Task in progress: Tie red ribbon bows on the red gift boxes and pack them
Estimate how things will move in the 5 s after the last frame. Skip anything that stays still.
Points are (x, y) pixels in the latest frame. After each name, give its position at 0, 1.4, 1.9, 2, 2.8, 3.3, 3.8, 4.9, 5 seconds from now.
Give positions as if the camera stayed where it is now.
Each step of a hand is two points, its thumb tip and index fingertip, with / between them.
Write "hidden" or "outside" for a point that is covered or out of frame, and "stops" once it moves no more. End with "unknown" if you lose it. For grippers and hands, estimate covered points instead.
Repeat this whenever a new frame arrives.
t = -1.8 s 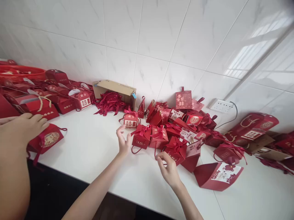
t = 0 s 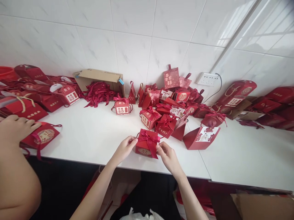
left hand: (137, 138)/(136, 143) (141, 134)/(142, 136) (144, 134)/(144, 136) (144, 133)/(144, 135) (141, 133)/(142, 130) (142, 131)/(143, 132) (143, 131)/(142, 133) (135, 131)/(129, 140) (139, 132)/(131, 141)
right hand: (157, 144)/(158, 151) (143, 155)/(142, 163) (142, 156)/(141, 164) (142, 155)/(140, 163) (143, 170)/(151, 183) (145, 138)/(143, 136) (141, 157)/(142, 144) (168, 141)/(164, 145) (161, 136)/(162, 146)

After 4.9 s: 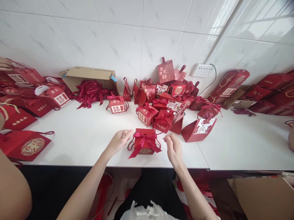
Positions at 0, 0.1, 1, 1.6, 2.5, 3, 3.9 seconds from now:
red gift box with round gold emblem and ribbon bow: (145, 142) (145, 142) (145, 143) (146, 143) (147, 143) (176, 143) outside
left hand: (133, 130)/(127, 140) (136, 131)/(129, 140) (136, 135)/(132, 143) (137, 134)/(132, 143) (140, 135)/(138, 139) (182, 174)/(187, 179) outside
right hand: (167, 138)/(163, 142) (159, 133)/(161, 142) (155, 133)/(159, 141) (159, 133)/(160, 144) (151, 156)/(154, 126) (174, 151)/(201, 136) unknown

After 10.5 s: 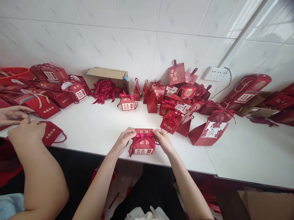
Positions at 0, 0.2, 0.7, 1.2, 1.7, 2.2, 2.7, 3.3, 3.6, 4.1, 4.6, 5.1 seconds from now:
red gift box with white label and ribbon bow: (143, 142) (143, 142) (143, 142) (144, 142) (144, 143) (145, 144) (148, 145) (148, 143) (149, 142) (151, 141) (190, 145) outside
left hand: (137, 133)/(137, 138) (136, 134)/(133, 139) (137, 131)/(133, 134) (136, 131)/(135, 130) (146, 136)/(145, 138) (147, 136)/(146, 138) (149, 135)/(148, 136) (142, 132)/(137, 140) (141, 133)/(137, 140) (144, 131)/(143, 134) (179, 144)/(181, 145) (244, 181)/(254, 180)
right hand: (152, 129)/(156, 138) (153, 131)/(157, 140) (153, 132)/(157, 141) (158, 136)/(159, 142) (150, 147)/(154, 154) (147, 161)/(157, 172) (139, 157)/(141, 169) (156, 132)/(160, 141) (158, 132)/(159, 140) (152, 154)/(159, 127) (189, 157)/(223, 144) outside

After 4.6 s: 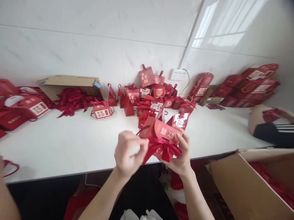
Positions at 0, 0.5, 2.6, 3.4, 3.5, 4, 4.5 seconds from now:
red gift box with white label and ribbon bow: (162, 139) (260, 171) hidden hidden hidden hidden hidden
red gift box with gold emblem, gold lettering and ribbon bow: (146, 120) (146, 120) (146, 120) (142, 123) (135, 130) (127, 133) (127, 133)
left hand: (144, 141)/(144, 142) (205, 158)/(211, 155) (235, 196)/(240, 175) (113, 142)/(116, 139) (109, 140)/(111, 137) (115, 132)/(118, 135) (124, 144)/(124, 150)
right hand: (158, 150)/(175, 132) (279, 179)/(250, 167) (259, 158)/(258, 156) (145, 130)/(137, 111) (144, 132)/(130, 119) (130, 139)/(131, 120) (127, 143)/(119, 138)

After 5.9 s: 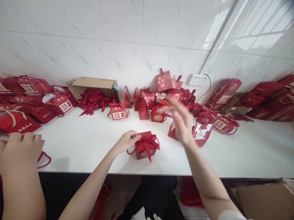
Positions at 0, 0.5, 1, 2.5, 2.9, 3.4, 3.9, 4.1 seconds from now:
left hand: (141, 135)/(136, 141) (140, 136)/(138, 138) (138, 137)/(137, 139) (147, 140)/(145, 142) (137, 135)/(134, 138) (140, 140)/(135, 148) (141, 140)/(136, 148) (143, 139)/(139, 147)
right hand: (172, 110)/(163, 99) (151, 142)/(151, 137) (153, 134)/(156, 143) (155, 148)/(161, 158) (163, 132)/(164, 142) (156, 135)/(158, 142) (155, 148)/(158, 133) (151, 152)/(156, 132)

